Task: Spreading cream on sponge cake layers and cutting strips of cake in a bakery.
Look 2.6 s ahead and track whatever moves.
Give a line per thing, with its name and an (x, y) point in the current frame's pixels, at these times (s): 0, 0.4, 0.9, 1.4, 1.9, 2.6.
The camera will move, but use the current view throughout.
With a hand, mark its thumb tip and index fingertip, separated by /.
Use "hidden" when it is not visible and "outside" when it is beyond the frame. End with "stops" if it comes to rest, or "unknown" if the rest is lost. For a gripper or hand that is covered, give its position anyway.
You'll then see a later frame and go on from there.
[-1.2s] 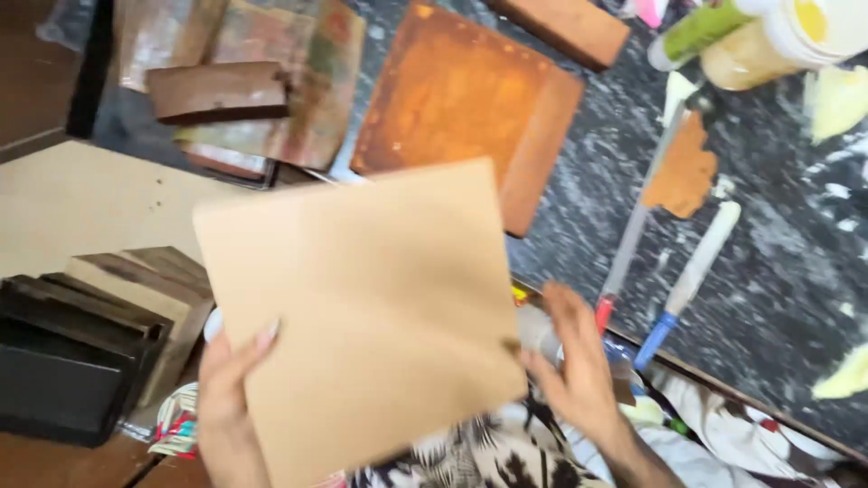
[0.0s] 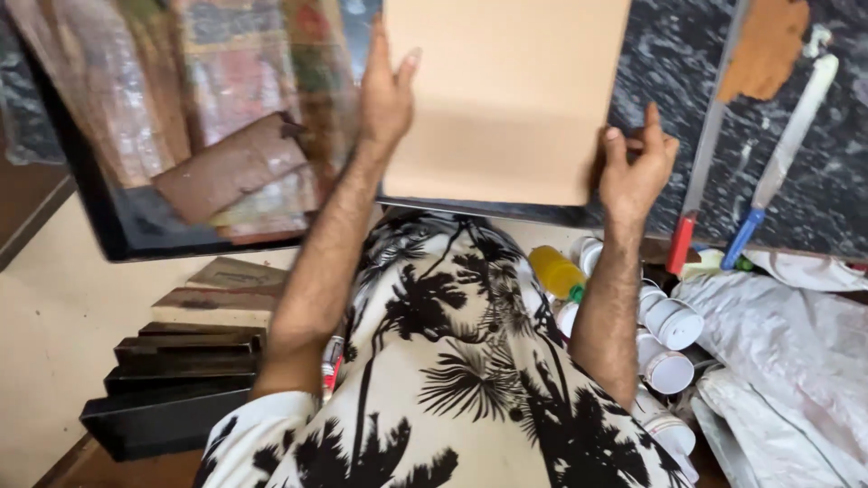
tan square cake board: (499, 84) (491, 90) (506, 90) (484, 97) (464, 103) hidden
long red-handled knife: (711, 129) (704, 134) (661, 152) (593, 141) (588, 143) (594, 153)
left hand: (410, 57)/(378, 17) (471, 65)/(398, 24) (489, 53)/outside unknown
right hand: (610, 137)/(652, 109) (658, 242)/(701, 211) (616, 253)/(621, 252) (563, 223)/(572, 228) (559, 225)/(571, 225) (556, 232)/(567, 236)

